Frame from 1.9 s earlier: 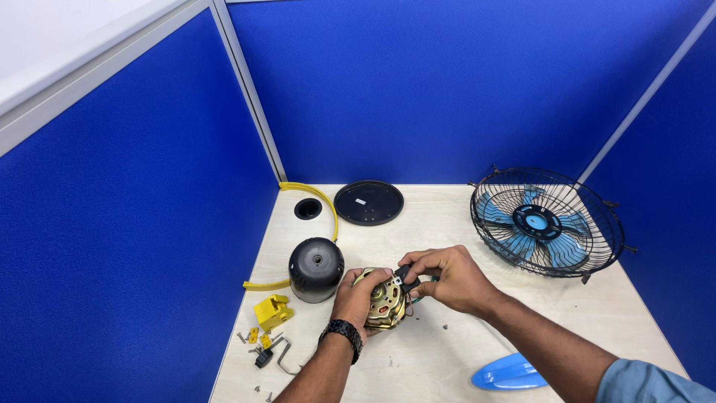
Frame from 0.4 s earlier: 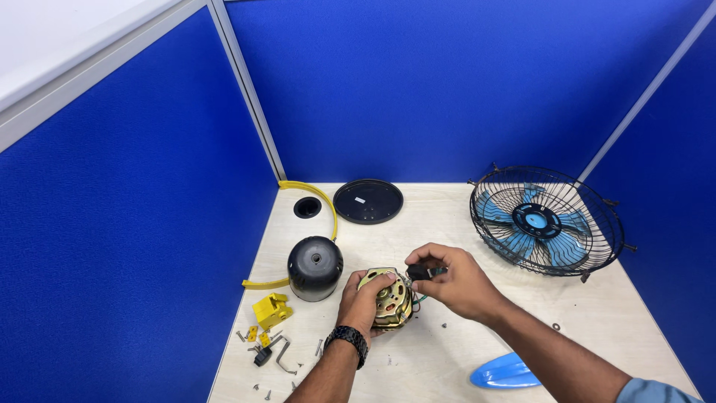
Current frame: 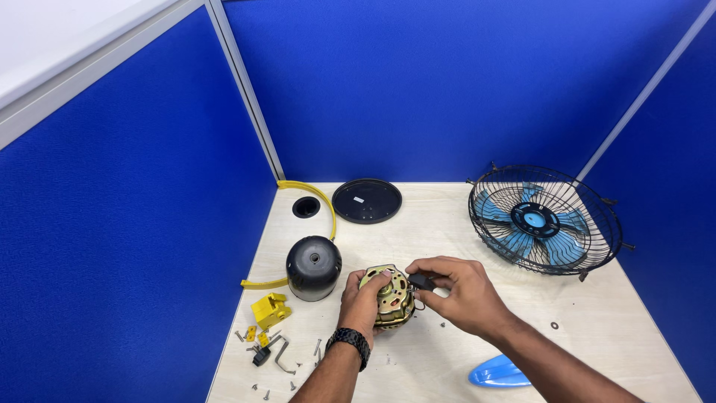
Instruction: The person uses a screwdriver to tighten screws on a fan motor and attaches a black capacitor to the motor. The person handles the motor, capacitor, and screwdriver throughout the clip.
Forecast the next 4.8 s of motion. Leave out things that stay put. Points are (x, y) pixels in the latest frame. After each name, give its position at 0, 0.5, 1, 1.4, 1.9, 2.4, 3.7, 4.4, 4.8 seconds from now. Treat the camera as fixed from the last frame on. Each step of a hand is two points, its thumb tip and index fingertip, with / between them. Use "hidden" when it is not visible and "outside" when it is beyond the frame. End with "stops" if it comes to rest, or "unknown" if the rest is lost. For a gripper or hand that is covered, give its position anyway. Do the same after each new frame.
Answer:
black capacitor with wires: (422, 282) (431, 297) (443, 309) (444, 305) (436, 309) (432, 310) (427, 314) stops
left hand: (387, 274)/(375, 272) (396, 275)/(379, 273) (401, 275)/(382, 274) (404, 275)/(387, 274) (406, 278)/(387, 277) (410, 283)/(386, 279) (411, 300)/(382, 279) stops
right hand: (416, 294)/(409, 272) (427, 308)/(416, 285) (446, 302)/(437, 300) (452, 302)/(440, 297) (434, 322)/(426, 301) (429, 330)/(421, 291) (419, 333)/(414, 293) stops

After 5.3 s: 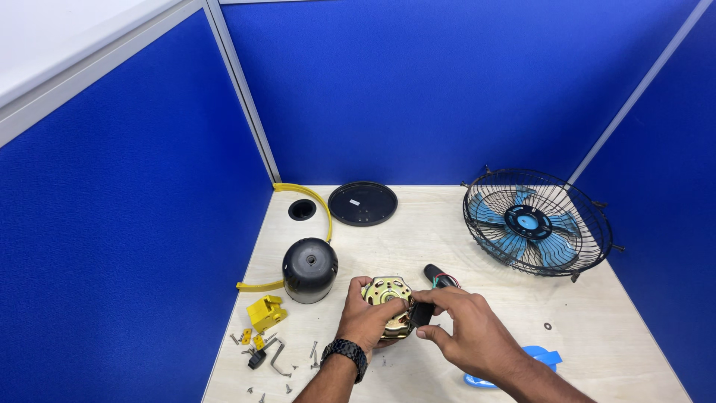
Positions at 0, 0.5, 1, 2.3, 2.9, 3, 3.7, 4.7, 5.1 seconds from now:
black-handled screwdriver: (440, 278) (440, 278) (440, 278) (440, 278) (458, 294) (459, 293) (470, 204) (441, 239) (442, 239)
right hand: (413, 333)/(409, 293) (453, 320)/(449, 309) (443, 307)/(438, 304) (422, 302)/(405, 285) (459, 311)/(466, 291) (460, 306)/(467, 293) (454, 227)/(459, 196) (425, 261)/(435, 237) (428, 263)/(436, 236)

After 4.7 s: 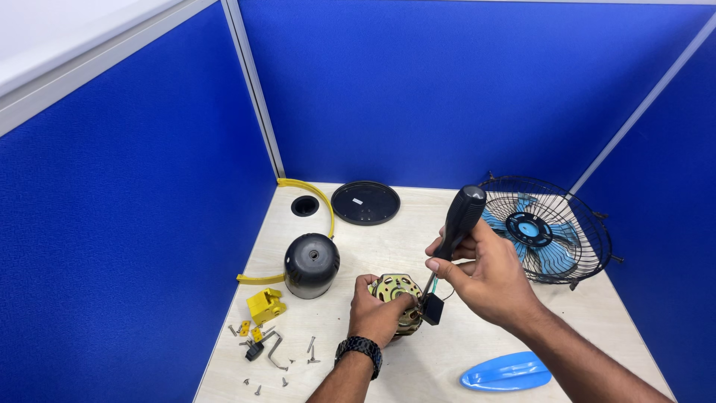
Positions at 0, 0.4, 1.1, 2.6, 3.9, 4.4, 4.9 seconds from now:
brass-colored fan motor: (398, 303) (400, 303) (398, 304) (393, 304) (391, 302) (388, 303) (381, 309)
black capacitor with wires: (433, 309) (433, 310) (433, 312) (427, 307) (424, 276) (415, 279) (409, 283)
black-handled screwdriver: (452, 237) (453, 238) (448, 245) (441, 236) (432, 235) (455, 237) (460, 235)
left hand: (414, 301)/(380, 283) (414, 302)/(381, 283) (415, 302)/(380, 284) (407, 298)/(374, 283) (405, 296)/(373, 283) (400, 298)/(370, 280) (393, 291)/(366, 285)
right hand: (432, 262)/(442, 238) (435, 263)/(444, 238) (427, 271)/(470, 183) (455, 210)/(450, 174) (439, 211)/(441, 176) (472, 212)/(480, 185) (485, 207)/(490, 183)

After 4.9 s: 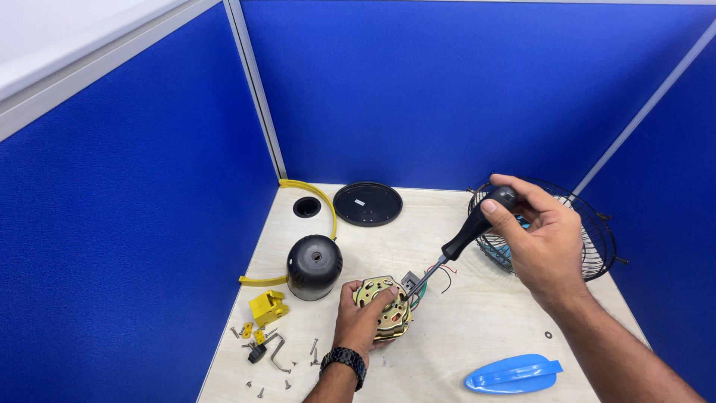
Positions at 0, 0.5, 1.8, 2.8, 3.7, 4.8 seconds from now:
brass-colored fan motor: (383, 308) (357, 312) (368, 310) (377, 299) (388, 300) (392, 311)
black capacitor with wires: (411, 282) (381, 274) (391, 282) (416, 283) (412, 295) (420, 307)
black-handled screwdriver: (463, 238) (479, 259) (444, 285) stops
left hand: (394, 289)/(367, 284) (347, 288)/(343, 294) (358, 287)/(357, 290) (375, 285)/(367, 280) (393, 297)/(374, 280) (404, 302)/(376, 293)
right hand: (487, 206)/(491, 181) (528, 238)/(521, 233) (393, 258)/(387, 250) (420, 297)/(415, 274) (408, 308)/(406, 283) (416, 328)/(424, 284)

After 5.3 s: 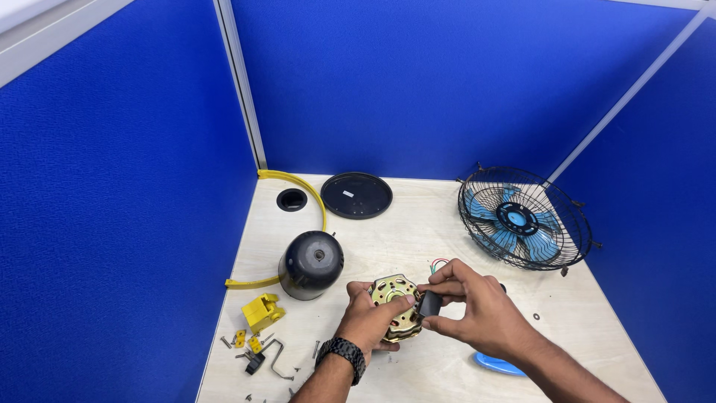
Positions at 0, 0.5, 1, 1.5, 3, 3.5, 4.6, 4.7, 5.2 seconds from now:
brass-colored fan motor: (397, 307) (397, 308) (394, 309) (372, 298) (387, 295) (390, 296) (382, 295) (381, 294) (375, 291)
black capacitor with wires: (430, 305) (430, 307) (426, 308) (391, 279) (417, 282) (421, 286) (409, 280) (407, 279) (401, 276)
black-handled screwdriver: (502, 288) (502, 288) (502, 288) (502, 288) (495, 263) (534, 244) (516, 290) (484, 260) (455, 276)
small dark screw: hidden hidden hidden (404, 299) (403, 281) hidden (466, 231) stops
left hand: (412, 297)/(377, 291) (413, 300)/(376, 291) (410, 304)/(373, 291) (378, 278)/(353, 284) (400, 284)/(361, 281) (404, 288)/(361, 284) (392, 283)/(358, 282) (391, 282)/(357, 283) (385, 276)/(354, 280)
right hand: (423, 325)/(433, 284) (426, 326)/(431, 285) (423, 329)/(427, 286) (435, 297)/(430, 286) (514, 265)/(510, 244) (535, 249)/(539, 217) (490, 273)/(485, 250) (477, 274)/(471, 241) (434, 253)/(438, 244)

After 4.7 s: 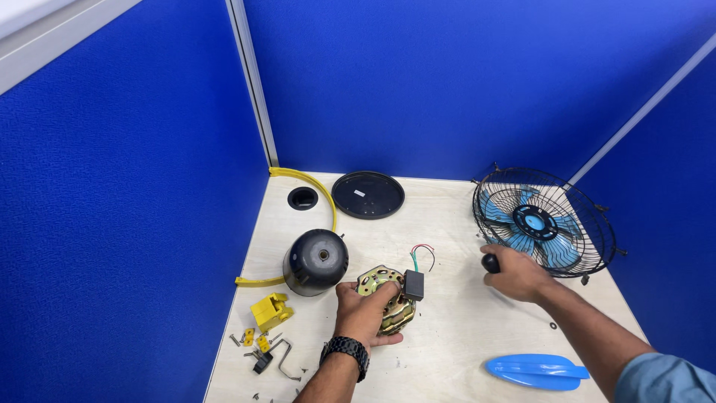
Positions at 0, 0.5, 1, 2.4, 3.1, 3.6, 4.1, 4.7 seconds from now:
black capacitor with wires: (414, 284) (408, 280) (410, 284) (416, 286) (435, 297) stops
black-handled screwdriver: (494, 268) (465, 283) stops
small dark screw: (478, 236) (478, 236) hidden hidden (412, 278) hidden hidden hidden
left hand: (397, 287)/(363, 285) (392, 281)/(360, 283) (391, 283)/(358, 283) (396, 285)/(362, 283) (417, 293)/(375, 285) stops
right hand: (487, 281)/(482, 246) (443, 257)/(447, 248) (464, 247)/(456, 237) (471, 258)/(462, 252) (424, 273)/(409, 270) (416, 291)/(405, 274) (421, 292)/(406, 275) (426, 294)/(405, 268)

